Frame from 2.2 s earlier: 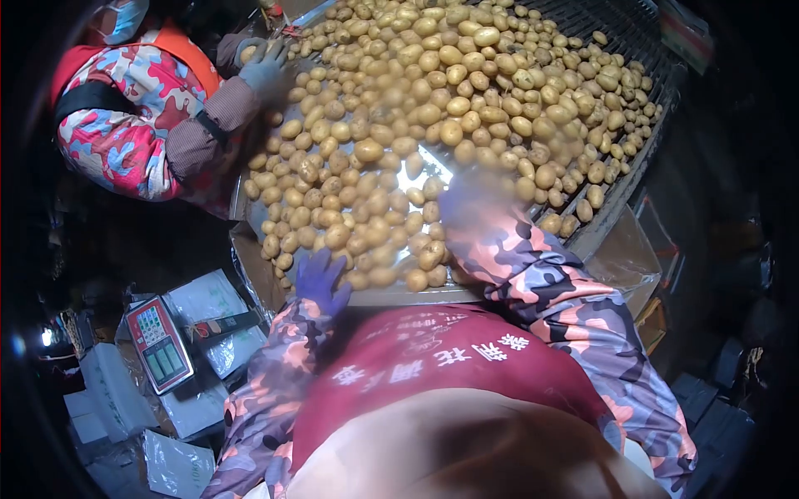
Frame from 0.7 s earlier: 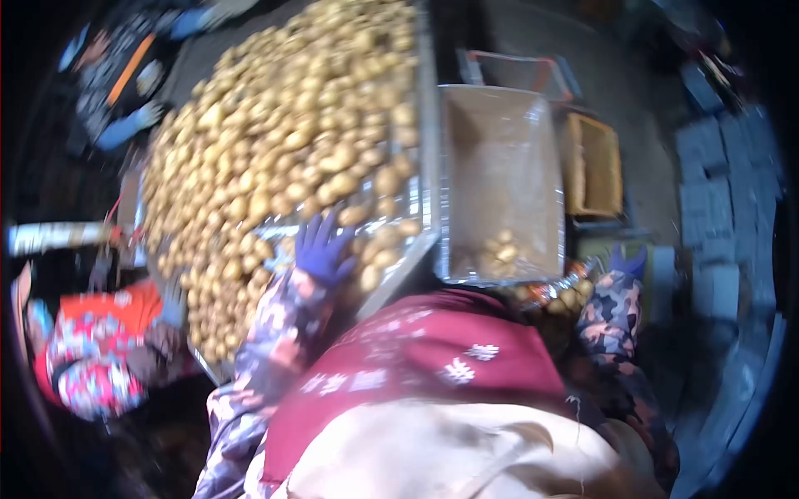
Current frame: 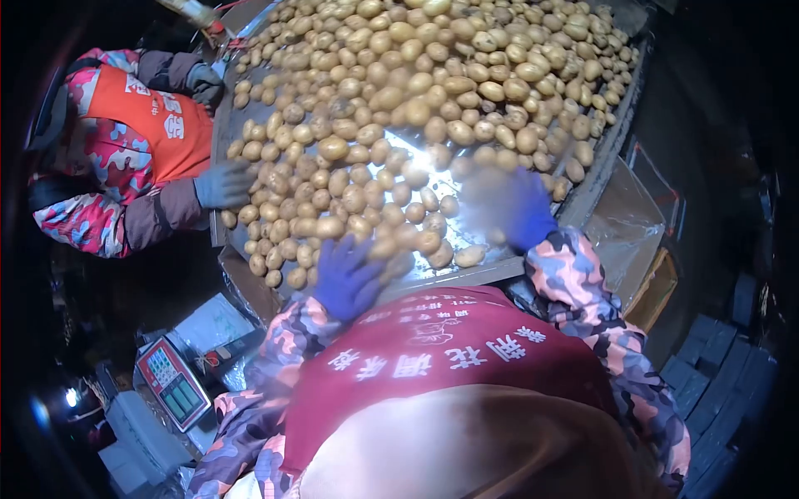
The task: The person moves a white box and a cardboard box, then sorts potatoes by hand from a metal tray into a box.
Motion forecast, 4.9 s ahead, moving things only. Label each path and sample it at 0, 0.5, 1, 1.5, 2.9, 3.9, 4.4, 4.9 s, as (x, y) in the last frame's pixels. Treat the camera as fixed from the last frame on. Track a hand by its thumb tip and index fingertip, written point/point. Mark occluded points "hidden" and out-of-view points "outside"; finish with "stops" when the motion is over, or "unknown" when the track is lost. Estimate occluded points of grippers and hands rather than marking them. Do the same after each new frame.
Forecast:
pair of yellow potatoes: hidden hidden hidden (446, 245) hidden (594, 265) (574, 278) hidden
oval yellow potato: hidden hidden hidden hidden hidden (429, 233) (470, 223) (486, 214)
left hand: (375, 285)/(381, 254) (412, 209)/(394, 170) (430, 248)/(444, 223) (422, 240)/(429, 207) (351, 117)/(337, 99) (443, 226)/(451, 215) (475, 220)/(485, 207) (494, 239)/(504, 213)
right hand: (494, 216)/(490, 185) (439, 261)/(427, 229) (485, 173)/(490, 155) (478, 112)/(480, 105) (433, 198)/(414, 180) (603, 267)/(598, 250) (589, 276)/(577, 255) (602, 205)/(596, 195)

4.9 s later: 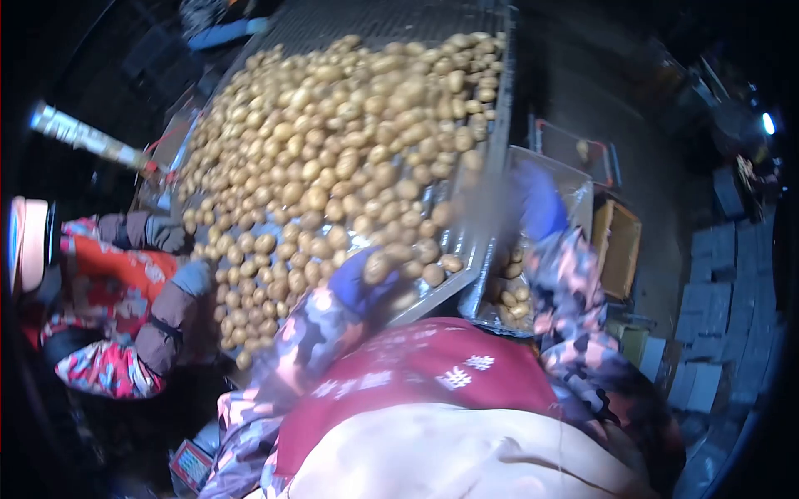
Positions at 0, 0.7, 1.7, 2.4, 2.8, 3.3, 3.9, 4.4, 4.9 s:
oval yellow potato: (378, 266) (402, 253) hidden hidden hidden hidden hidden hidden hidden
left hand: (394, 282)/(394, 258) (400, 263)/(396, 235) (364, 309)/(361, 275) (345, 278)/(342, 256) (345, 288)/(339, 254) (344, 248)/(373, 239) (342, 268)/(360, 260) (249, 301)/(261, 286) (266, 303)/(281, 291)
right hand: (496, 203)/(488, 196) (403, 274)/(397, 237) (404, 280)/(397, 254) (416, 196)/(383, 197) (413, 202)/(387, 206) (378, 232)/(374, 208) (394, 161)/(395, 146) (370, 220)/(366, 199) (401, 209)/(388, 201)

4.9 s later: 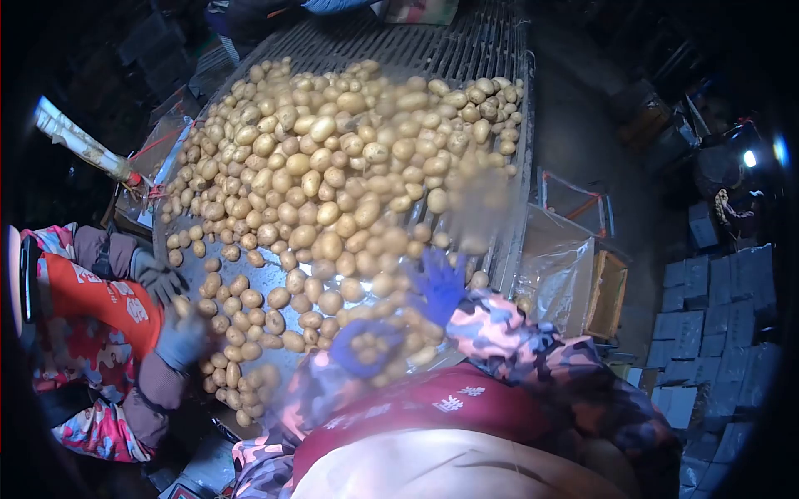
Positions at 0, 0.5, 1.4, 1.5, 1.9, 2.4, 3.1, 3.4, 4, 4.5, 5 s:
handful of small potatoes: (367, 347) (361, 352) (363, 341) (363, 342) (372, 335) (402, 347) (448, 351) (490, 357) (580, 382) (606, 398) (600, 352)
left hand: (276, 357)/(291, 342) (296, 340)/(313, 328) (319, 322)/(345, 313) (333, 316)/(363, 308) (349, 321)/(371, 305) (395, 329)/(397, 315) (434, 343)/(433, 303) (500, 320)/(494, 319) (539, 371)/(548, 331) (483, 374)/(505, 352) (469, 377)/(489, 353)
right hand: (436, 271)/(418, 259) (491, 163)/(488, 151) (478, 160)/(481, 151) (480, 171)/(480, 161) (436, 284)/(416, 274) (405, 346)/(387, 327) (458, 326)/(435, 338) (500, 331)/(476, 343) (600, 390)/(582, 366) (615, 403)/(613, 399) (619, 343)/(606, 332)

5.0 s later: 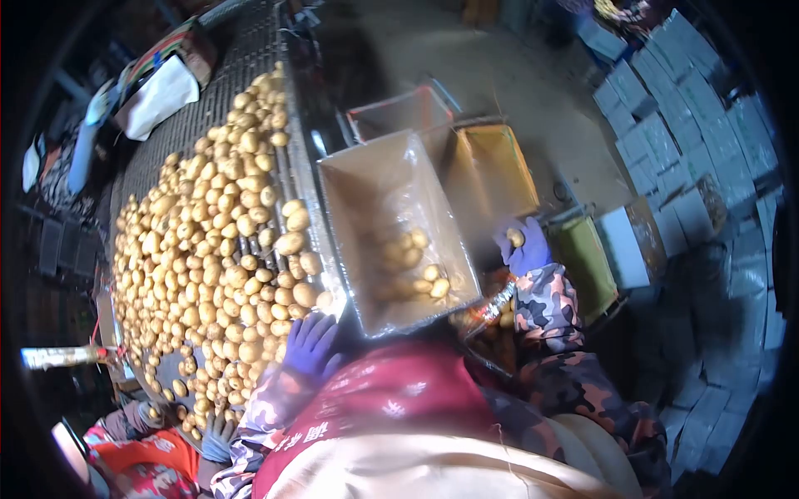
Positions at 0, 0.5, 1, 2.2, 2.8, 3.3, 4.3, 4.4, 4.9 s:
left hand: (336, 357)/(334, 327) (277, 391)/(262, 368) (256, 323)/(228, 303) (269, 404)/(246, 386) (269, 401)/(248, 382) (271, 391)/(252, 369) (280, 427)/(261, 407) (283, 437)/(261, 420) (286, 445)/(259, 436)
right hand: (531, 213)/(507, 211) (346, 200)/(342, 187) (298, 341)/(276, 324) (245, 339)/(233, 332) (327, 235)/(317, 246) (494, 283)/(492, 258) (284, 290)/(279, 259) (265, 324)/(262, 293) (304, 402)/(283, 398)

